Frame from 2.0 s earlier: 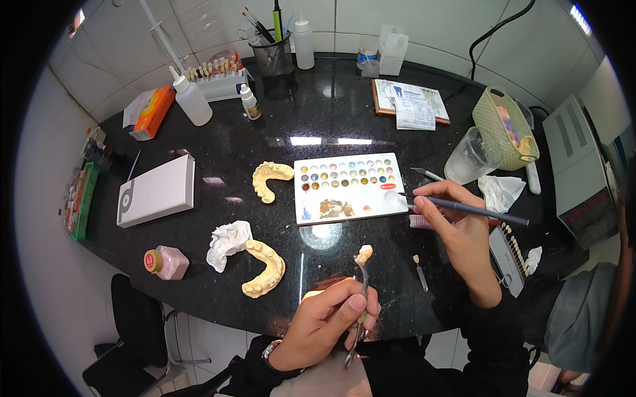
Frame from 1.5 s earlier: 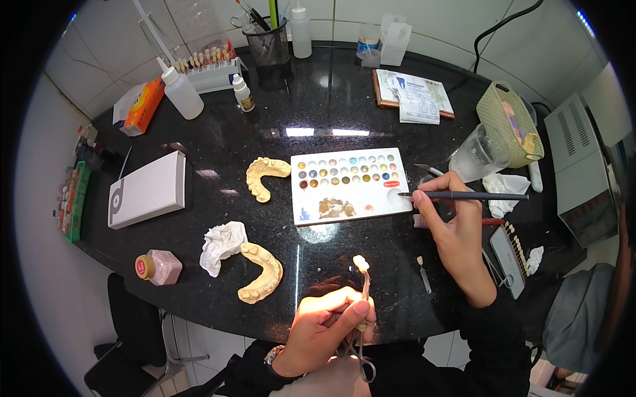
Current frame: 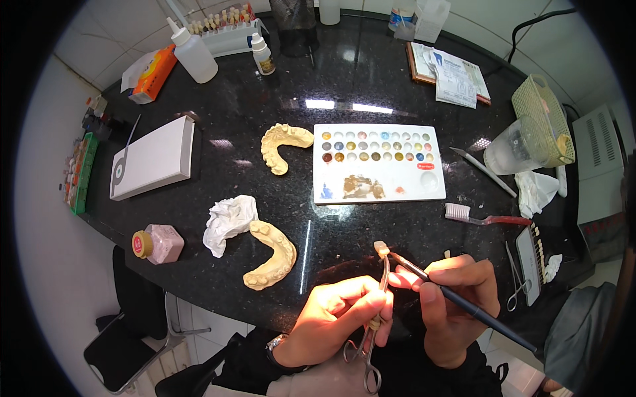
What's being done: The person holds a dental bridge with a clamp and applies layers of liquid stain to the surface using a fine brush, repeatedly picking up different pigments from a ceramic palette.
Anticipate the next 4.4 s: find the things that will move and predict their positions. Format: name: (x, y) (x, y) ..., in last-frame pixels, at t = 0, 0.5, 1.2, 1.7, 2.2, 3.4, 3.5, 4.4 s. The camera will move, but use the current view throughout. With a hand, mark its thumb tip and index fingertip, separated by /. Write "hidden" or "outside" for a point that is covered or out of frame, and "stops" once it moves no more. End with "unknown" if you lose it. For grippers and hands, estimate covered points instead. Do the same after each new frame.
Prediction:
fine brush with dark handle: (465, 304) (463, 303) (459, 325) (461, 327) (456, 330) (457, 330) (457, 330) (470, 319)
small ivory dental bridge: (382, 248) (382, 249) (379, 251) (382, 250) (378, 251) (393, 258) (395, 258) (389, 256)
left hand: (379, 297)/(387, 313) (381, 295)/(382, 315) (385, 301)/(396, 304) (389, 299)/(399, 302) (386, 299)/(396, 299) (367, 299)/(397, 306) (368, 300)/(398, 307) (364, 298)/(376, 319)
right hand: (413, 289)/(437, 273) (414, 292)/(439, 273) (415, 300)/(433, 286) (412, 305)/(430, 288) (403, 308)/(424, 289) (421, 312)/(442, 298) (421, 313)/(443, 299) (426, 304)/(444, 285)

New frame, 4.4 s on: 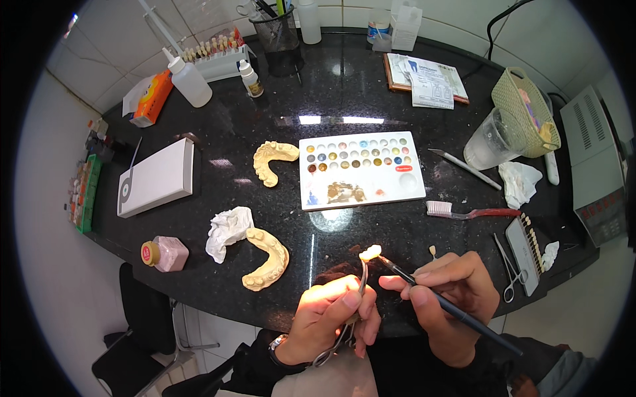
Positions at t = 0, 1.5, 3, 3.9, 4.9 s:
fine brush with dark handle: (452, 308) (477, 196) (412, 300) (412, 301) (423, 301)
metal locking clamp: (354, 312) (365, 294) (356, 295) stops
small ivory dental bridge: (371, 253) (353, 252) (343, 243) stops
left hand: (348, 292)/(364, 314) (366, 277)/(394, 286) (345, 269)/(373, 272) stops
right hand: (408, 295)/(423, 276) (434, 188)/(439, 188) (373, 289)/(389, 268) (374, 294)/(389, 272) (381, 291)/(394, 273)

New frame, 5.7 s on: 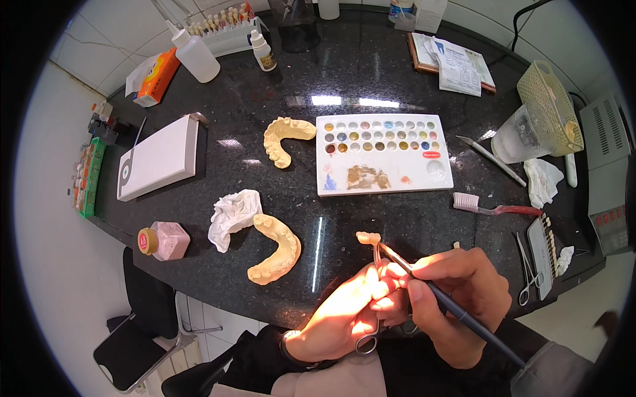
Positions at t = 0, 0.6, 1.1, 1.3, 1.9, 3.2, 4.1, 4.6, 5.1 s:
fine brush with dark handle: (454, 308) (461, 308) (460, 313) (461, 318) (467, 328) (468, 326) (467, 329) (476, 351) (468, 362)
metal locking clamp: (378, 296) (378, 295) (382, 296) (383, 297) (400, 303) (403, 305) (403, 309) (413, 320) (406, 331)
small ivory dental bridge: (369, 238) (368, 238) (373, 239) (374, 241) (397, 247) (402, 250) (406, 251) (421, 259) (418, 271)
left hand: (374, 269)/(401, 274) (376, 276)/(403, 277) (375, 280)/(403, 279) (368, 273)/(401, 277) (389, 274)/(420, 290) (383, 288)/(415, 283) (399, 295)/(422, 289) (406, 289)/(436, 300) (404, 302)/(432, 305)
right hand: (412, 287)/(424, 271) (414, 289)/(424, 268) (412, 297)/(424, 273) (412, 296)/(423, 273) (434, 305)/(447, 291) (434, 308)/(448, 287) (432, 310)/(447, 291) (451, 339)/(473, 316) (441, 341)/(463, 327)

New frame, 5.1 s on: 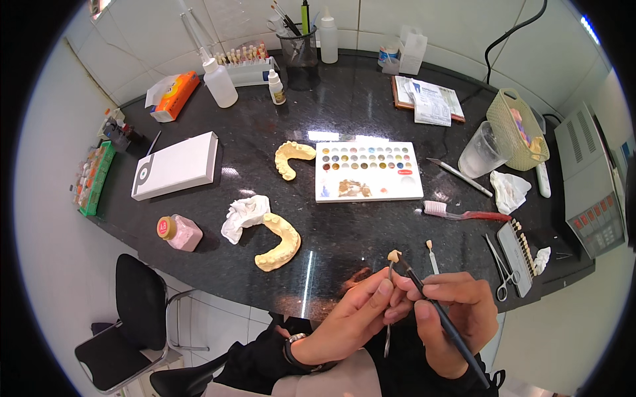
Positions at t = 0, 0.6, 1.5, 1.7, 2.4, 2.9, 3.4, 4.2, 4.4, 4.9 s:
fine brush with dark handle: (445, 323) (458, 342) (439, 345) (436, 351) (471, 325) (502, 304) (503, 296) (510, 245) (512, 245) (498, 291)
metal locking clamp: (389, 308) (377, 310) (381, 314) (380, 320) (376, 323) (372, 300) (368, 278) (360, 264) (358, 261) (353, 252)
small ivory dental bridge: (395, 255) (377, 255) (385, 270) (388, 271) (375, 292) (391, 318) (401, 294) (400, 263) (389, 268) (391, 273)
left hand: (384, 281)/(409, 285) (373, 281)/(382, 301) (375, 291)/(394, 307) (372, 293)/(397, 298) (374, 302)/(378, 328) (389, 321)/(387, 339) (400, 298)/(407, 297) (398, 267)/(397, 275) (398, 270)/(398, 278) (391, 273)/(400, 270)
right hand: (418, 305)/(434, 291) (424, 318)/(443, 301) (405, 324)/(423, 313) (401, 327)/(418, 315) (440, 320)/(448, 302) (482, 298)/(478, 285) (484, 292)/(480, 278) (493, 237)/(492, 232) (494, 240)/(492, 235) (466, 290)/(470, 270)

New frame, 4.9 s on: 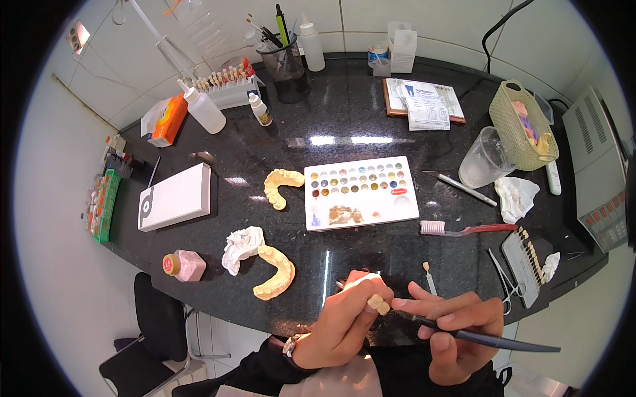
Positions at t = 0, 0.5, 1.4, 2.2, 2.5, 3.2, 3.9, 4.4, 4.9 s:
fine brush with dark handle: (477, 337) (475, 349) (470, 206) (469, 203) (482, 209) (467, 316) (472, 310) (470, 322) (472, 321)
metal locking clamp: (341, 285) (333, 281) (334, 281) (333, 280) (330, 282) stops
small ivory dental bridge: (379, 304) (379, 307) (371, 303) (373, 301) (373, 297) (378, 291) stops
left hand: (379, 304)/(389, 300) (378, 301)/(388, 299) (372, 298)/(381, 300) (371, 298)/(380, 297) stops
right hand: (441, 338)/(453, 310) (422, 342)/(446, 324) (424, 211)/(430, 205) (424, 208)/(429, 203) (436, 213)/(439, 207) (425, 313)/(442, 291) (427, 308)/(439, 290) (418, 317)/(435, 297) (423, 316)/(437, 295)

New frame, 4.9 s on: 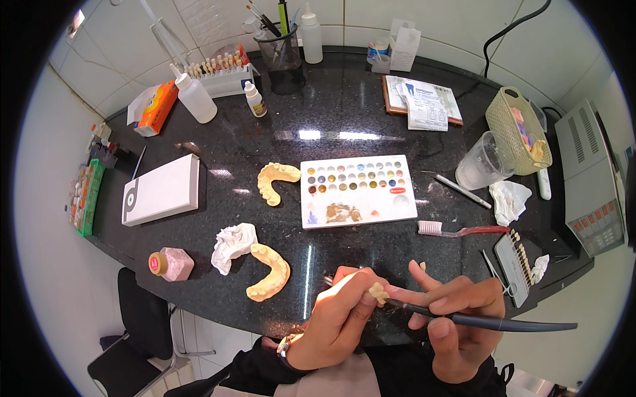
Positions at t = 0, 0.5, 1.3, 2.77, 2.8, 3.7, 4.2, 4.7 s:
fine brush with dark handle: (482, 322) (484, 327) (480, 340) (484, 331) (484, 331) (480, 326) (480, 336) (489, 330)
right hand: (437, 319)/(445, 297) (433, 327)/(444, 302) (432, 334)/(447, 307) (422, 323)/(440, 304) (425, 324)/(443, 305) (420, 320)/(434, 307) (416, 317)/(434, 303) (424, 318)/(444, 300)

